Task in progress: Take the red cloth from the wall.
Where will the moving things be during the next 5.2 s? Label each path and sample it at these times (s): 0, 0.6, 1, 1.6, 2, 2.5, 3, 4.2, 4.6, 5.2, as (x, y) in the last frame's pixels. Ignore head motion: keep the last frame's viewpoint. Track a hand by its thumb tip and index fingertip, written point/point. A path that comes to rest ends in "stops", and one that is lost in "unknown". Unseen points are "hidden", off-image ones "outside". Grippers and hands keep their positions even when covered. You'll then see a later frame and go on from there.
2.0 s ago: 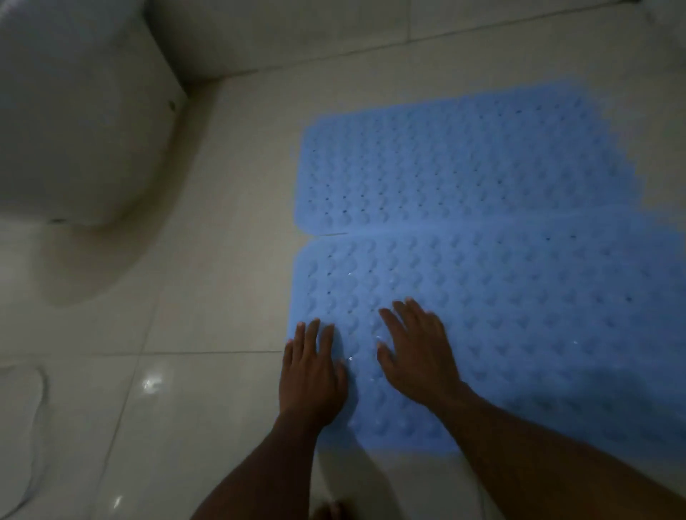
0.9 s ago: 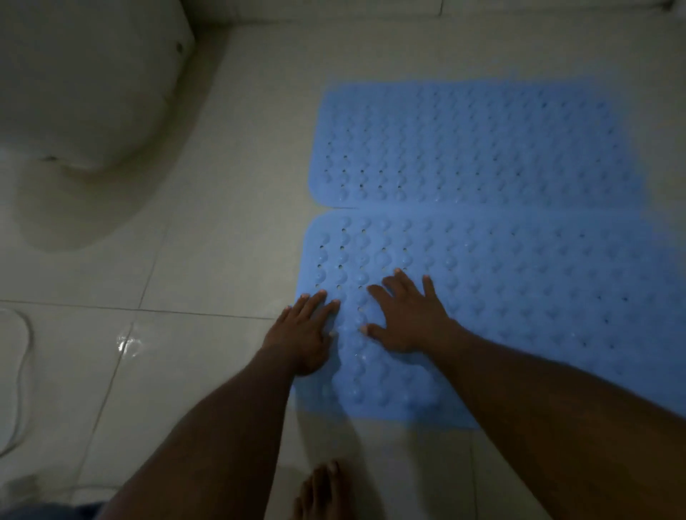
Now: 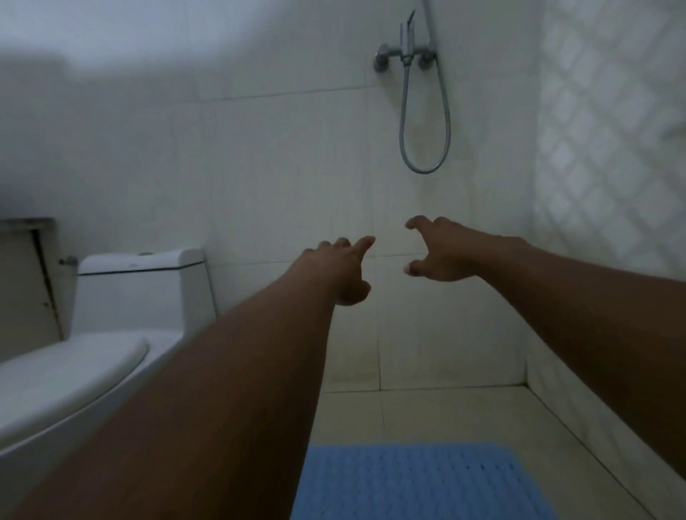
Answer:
left hand: (369, 282)/(371, 230) (381, 352)/(386, 308) (374, 222)/(385, 192) outside outside outside unknown
right hand: (403, 268)/(408, 220) (418, 328)/(420, 288) (436, 205)/(435, 182) outside outside outside unknown

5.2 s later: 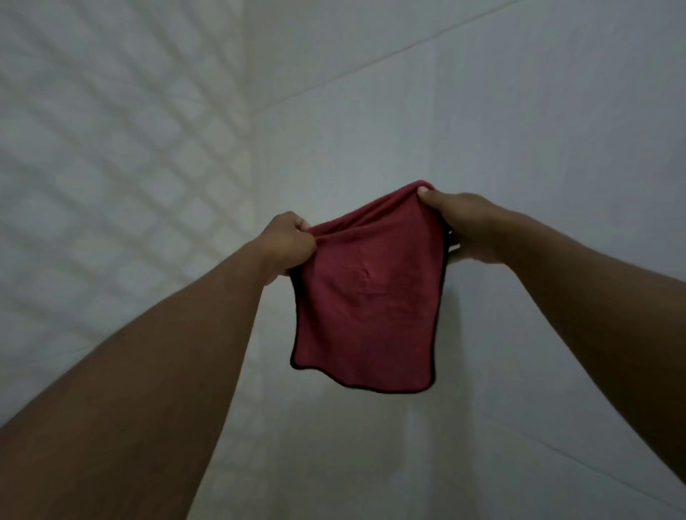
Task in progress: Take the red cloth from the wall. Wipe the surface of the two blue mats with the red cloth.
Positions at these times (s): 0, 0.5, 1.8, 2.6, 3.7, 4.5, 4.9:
red cloth with black trim: (371, 295) outside hidden hidden hidden hidden hidden
left hand: (308, 245)/(314, 236) outside unknown
right hand: (417, 190)/(417, 218) (47, 391)/(29, 395) unknown

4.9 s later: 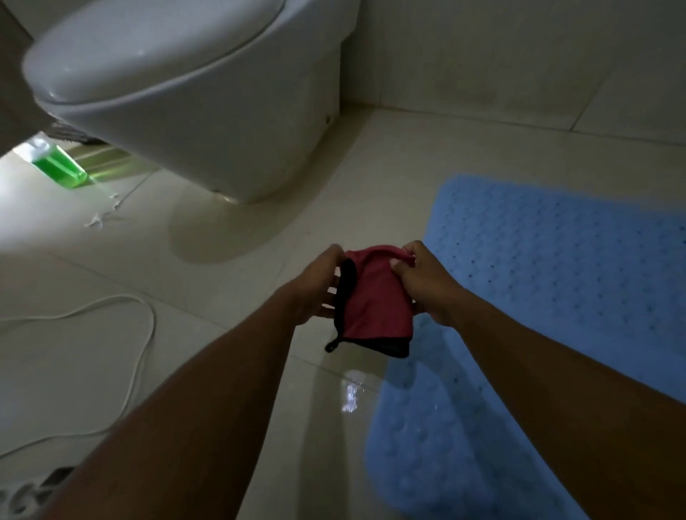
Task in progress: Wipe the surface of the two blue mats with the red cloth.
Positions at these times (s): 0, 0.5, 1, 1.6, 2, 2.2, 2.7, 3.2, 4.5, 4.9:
red cloth with black trim: (374, 300) (343, 421) (343, 430) (366, 360) (377, 323) (380, 318) (380, 317) (388, 297) (406, 270) (403, 252)
left hand: (348, 263)/(356, 276) (324, 409)/(321, 384) (358, 442)/(357, 397) (384, 370)/(379, 332) (394, 330)/(388, 298) (397, 325)/(391, 292) (399, 324)/(392, 291) (407, 303)/(401, 272) (428, 274)/(403, 254) (424, 256)/(406, 237)
right hand: (394, 254)/(395, 261) (361, 381)/(368, 383) (410, 355)/(425, 328) (415, 344)/(428, 320) (416, 345)/(428, 318) (417, 345)/(429, 319) (417, 340)/(427, 323) (418, 341)/(427, 322) (449, 238)/(462, 222) (450, 238)/(463, 222)

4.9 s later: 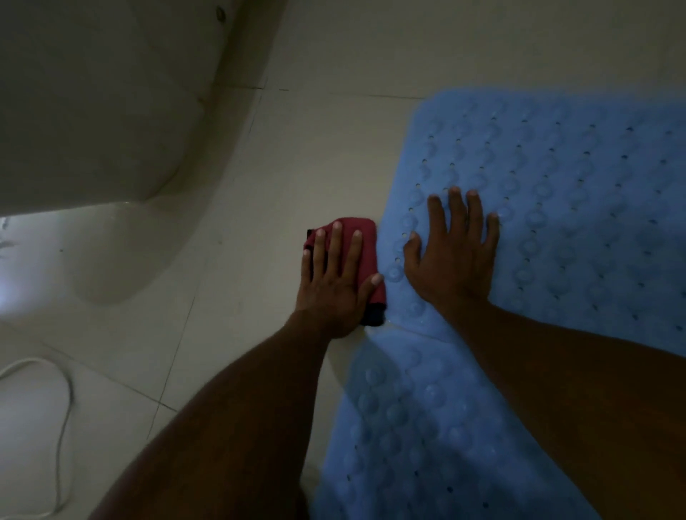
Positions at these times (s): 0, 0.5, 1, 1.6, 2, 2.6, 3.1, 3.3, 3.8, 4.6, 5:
red cloth with black trim: (345, 269) (352, 210) (358, 197) (393, 113) (458, 66) (478, 59) (508, 66) (508, 66) (549, 63) outside outside
left hand: (376, 275)/(354, 233) (379, 216)/(366, 175) (383, 208)/(375, 168) (416, 119)/(413, 83) (473, 70)/(484, 55) (521, 71)/(527, 53) (493, 139)/(502, 100) (491, 148)/(492, 101) (491, 150)/(494, 100) outside outside
right hand: (420, 233)/(444, 196) (419, 234)/(442, 197) (417, 233)/(442, 197) (453, 155)/(481, 125) (452, 155)/(476, 122) (553, 167)/(610, 141) (555, 166)/(608, 140) (566, 98)/(592, 63) (552, 83)/(545, 59) outside outside

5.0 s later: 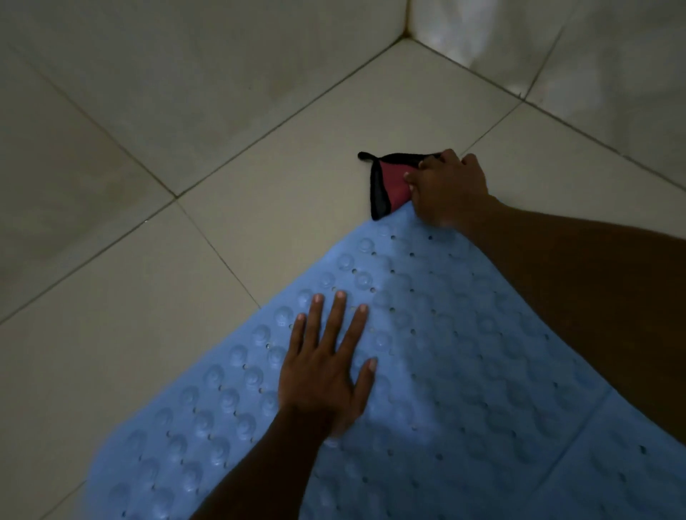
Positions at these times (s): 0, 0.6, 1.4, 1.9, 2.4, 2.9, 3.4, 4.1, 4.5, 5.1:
red cloth with black trim: (409, 184) (545, 187) (645, 274) (674, 301) outside outside outside outside outside outside
left hand: (372, 355)/(359, 305) (480, 338)/(463, 283) (583, 419)/(571, 359) (586, 422)/(571, 358) (581, 421)/(572, 358) (604, 469)/(603, 408) outside/(665, 509) outside/(660, 509) outside outside
right hand: (419, 188)/(414, 179) (553, 201)/(558, 196) (642, 304)/(627, 283) (655, 315)/(657, 308) outside outside outside outside outside outside

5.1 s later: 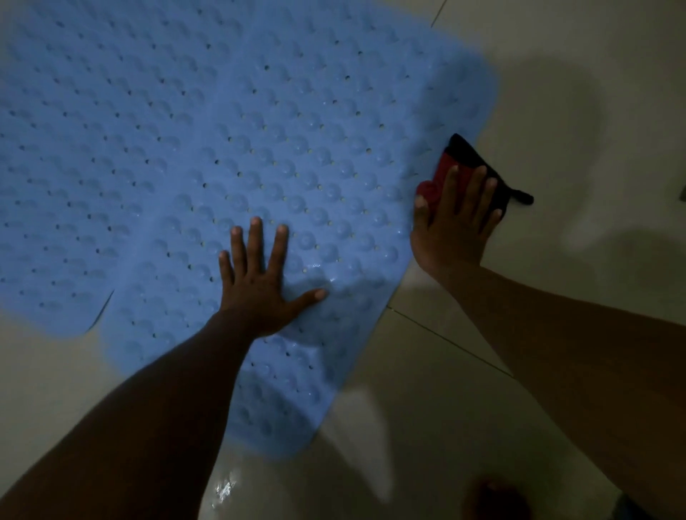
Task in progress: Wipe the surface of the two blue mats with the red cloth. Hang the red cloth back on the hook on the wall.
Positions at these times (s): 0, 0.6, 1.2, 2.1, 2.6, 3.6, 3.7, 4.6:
red cloth with black trim: (461, 182) (399, 318) (360, 372) (340, 433) (265, 484) (146, 421) (118, 416) hidden
left hand: (323, 289)/(279, 225) (322, 289)/(278, 227) (296, 392)/(283, 345) (331, 446)/(340, 405) (262, 496)/(257, 452) (126, 420)/(131, 421) (96, 410)/(98, 410) unknown
right hand: (425, 200)/(460, 176) (376, 341)/(394, 308) (350, 396)/(358, 376) (312, 357)/(313, 323) (282, 360)/(305, 324) (187, 382)/(207, 380) (129, 401)/(147, 389) unknown

